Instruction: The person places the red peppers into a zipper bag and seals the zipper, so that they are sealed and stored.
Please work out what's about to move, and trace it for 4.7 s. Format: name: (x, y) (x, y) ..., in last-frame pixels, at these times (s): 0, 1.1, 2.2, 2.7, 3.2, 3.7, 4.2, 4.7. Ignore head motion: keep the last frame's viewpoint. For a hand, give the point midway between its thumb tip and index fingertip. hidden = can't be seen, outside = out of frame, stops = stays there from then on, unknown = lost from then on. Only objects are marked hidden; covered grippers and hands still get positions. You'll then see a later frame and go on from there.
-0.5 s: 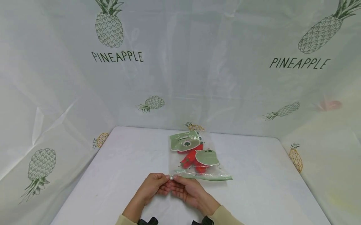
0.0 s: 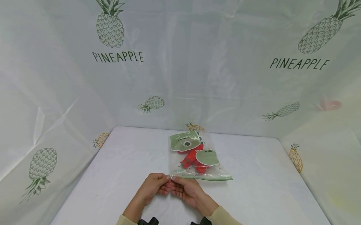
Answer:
left hand: (171, 183) (171, 181) (171, 181) (170, 180) (169, 179) (168, 179) stops
right hand: (170, 182) (173, 181) (175, 180) (177, 179) (178, 179) (181, 179) (184, 179) (189, 180)

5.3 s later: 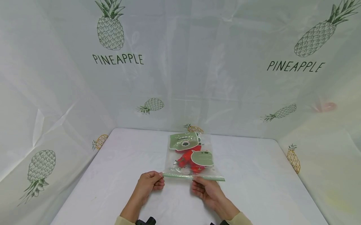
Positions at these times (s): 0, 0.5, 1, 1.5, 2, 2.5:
right hand: (195, 181) (199, 182) (202, 181) (208, 181) (215, 180) (216, 182)

